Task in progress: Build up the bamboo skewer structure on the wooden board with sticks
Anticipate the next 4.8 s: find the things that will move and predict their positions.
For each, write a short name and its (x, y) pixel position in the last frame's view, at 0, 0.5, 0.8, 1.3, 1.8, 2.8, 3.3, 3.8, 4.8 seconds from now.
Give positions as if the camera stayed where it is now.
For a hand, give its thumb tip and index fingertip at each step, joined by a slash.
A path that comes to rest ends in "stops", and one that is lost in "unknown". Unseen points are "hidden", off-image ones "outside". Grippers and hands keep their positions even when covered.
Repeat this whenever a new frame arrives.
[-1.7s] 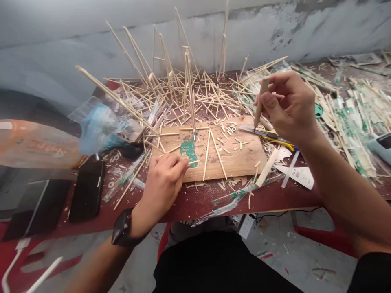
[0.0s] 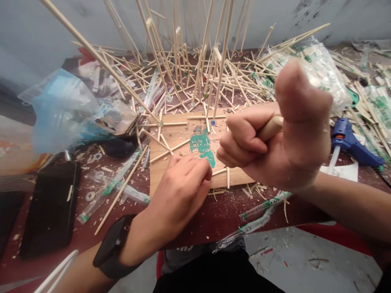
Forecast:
wooden-handled carving knife: (269, 129) (249, 152) (253, 155) (259, 159) (266, 164) hidden hidden hidden (305, 125)
short bamboo stick: (218, 173) (214, 175) (213, 177) hidden hidden hidden hidden hidden (267, 160)
left hand: (207, 174)/(206, 186) (206, 174)/(206, 186) (205, 173)/(206, 184) (204, 173)/(204, 184) (206, 173)/(202, 188) (241, 166)/(240, 152) (254, 175)/(282, 131) (273, 192)/(287, 144) (247, 173)/(241, 168)

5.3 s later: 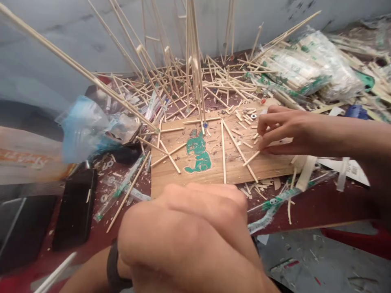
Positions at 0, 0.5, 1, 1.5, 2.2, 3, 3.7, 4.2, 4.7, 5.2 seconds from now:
short bamboo stick: (252, 159) (231, 151) (234, 153) (232, 154) (233, 163) (260, 199) (278, 250) (233, 156) stops
right hand: (262, 149)/(260, 154) (251, 148)/(249, 156) (246, 155)/(248, 158) (238, 152)/(247, 160) (239, 160)/(252, 168) (270, 207)/(285, 202) unknown

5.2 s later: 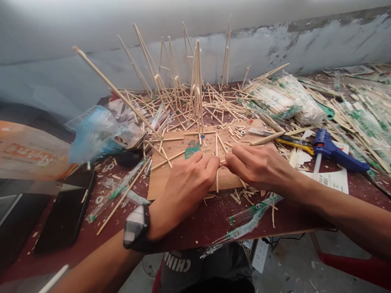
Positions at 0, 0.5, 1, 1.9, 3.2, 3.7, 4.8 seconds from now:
wooden-handled carving knife: (268, 138) (268, 138) (268, 138) (268, 138) (273, 132) (298, 112) (286, 114)
short bamboo stick: (222, 163) (222, 167) (227, 173) (252, 220) (244, 165) (256, 152) (261, 155)
left hand: (209, 162)/(211, 175) (208, 168)/(211, 180) (223, 172)/(215, 186) (257, 221)/(237, 238) (236, 167)/(230, 171) (250, 163)/(247, 164) (252, 150)/(252, 155)
right hand: (229, 159)/(233, 166) (225, 168)/(235, 175) (228, 172)/(244, 178) (254, 217)/(282, 223) (259, 136)/(258, 141) (289, 100)/(295, 101) (273, 107)/(281, 107)

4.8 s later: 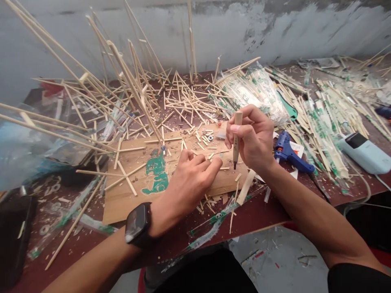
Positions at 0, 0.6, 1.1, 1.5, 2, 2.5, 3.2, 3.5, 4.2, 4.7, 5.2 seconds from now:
wooden-handled carving knife: (236, 140) (233, 135) (240, 138) (240, 148) (241, 150) (241, 150) hidden hidden hidden hidden hidden
short bamboo stick: (222, 168) (219, 169) (220, 171) (220, 172) (220, 173) (220, 174) (220, 172) (220, 172) (212, 176) hidden hidden
left hand: (214, 165)/(215, 168) (206, 167)/(213, 168) (209, 169)/(214, 171) (209, 172)/(212, 172) (211, 173)/(213, 174) (210, 174)/(212, 174) (210, 173)/(211, 172) (210, 172)/(211, 172) (205, 146)/(207, 144) (253, 143)/(262, 146) (255, 147)/(259, 141)
right hand: (229, 125)/(237, 125) (225, 128)/(234, 128) (242, 117)/(235, 140) (244, 126)/(241, 151) (248, 134)/(242, 163) (246, 130)/(240, 163) (247, 133)/(244, 162) (256, 131)/(242, 161) (229, 135)/(232, 168) (216, 145)/(227, 167) (217, 142)/(226, 163)

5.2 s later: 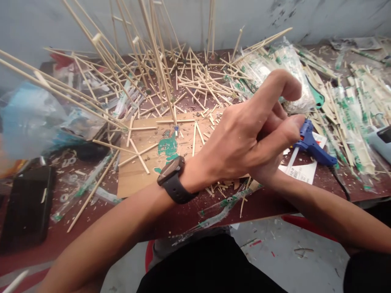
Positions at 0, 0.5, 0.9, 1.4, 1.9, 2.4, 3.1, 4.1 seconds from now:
wooden-handled carving knife: hidden hidden (309, 118) (281, 118) (261, 118) (247, 118) stops
short bamboo stick: hidden hidden (236, 160) (225, 154) (215, 146) (212, 147) (211, 145) (221, 150)
left hand: (292, 121)/(299, 112) (266, 120)/(269, 107) (233, 161)/(226, 163) (216, 157)/(216, 164) (204, 151)/(207, 154) (201, 151)/(205, 151) (203, 150)/(204, 163) (217, 152)/(213, 168)

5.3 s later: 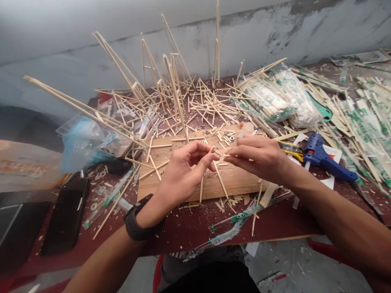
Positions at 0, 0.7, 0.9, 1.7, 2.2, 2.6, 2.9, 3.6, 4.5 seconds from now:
short bamboo stick: (219, 155) (220, 160) (221, 159) (221, 157) (199, 140) (184, 164) (192, 161) (215, 151) (214, 153)
left hand: (217, 155)/(215, 157) (224, 160)/(218, 157) (221, 158)/(216, 156) (221, 159)/(215, 157) (201, 144)/(201, 129) (177, 173)/(184, 161) (199, 170)/(205, 157) (207, 159)/(215, 147) (206, 159)/(213, 151)
right hand: (224, 160)/(229, 160) (219, 172)/(232, 170) (222, 162)/(228, 164) (224, 159)/(229, 160) (227, 153)/(228, 157) (222, 157)/(229, 165) (222, 159)/(226, 169) (217, 157)/(220, 163) (215, 164)/(217, 165)

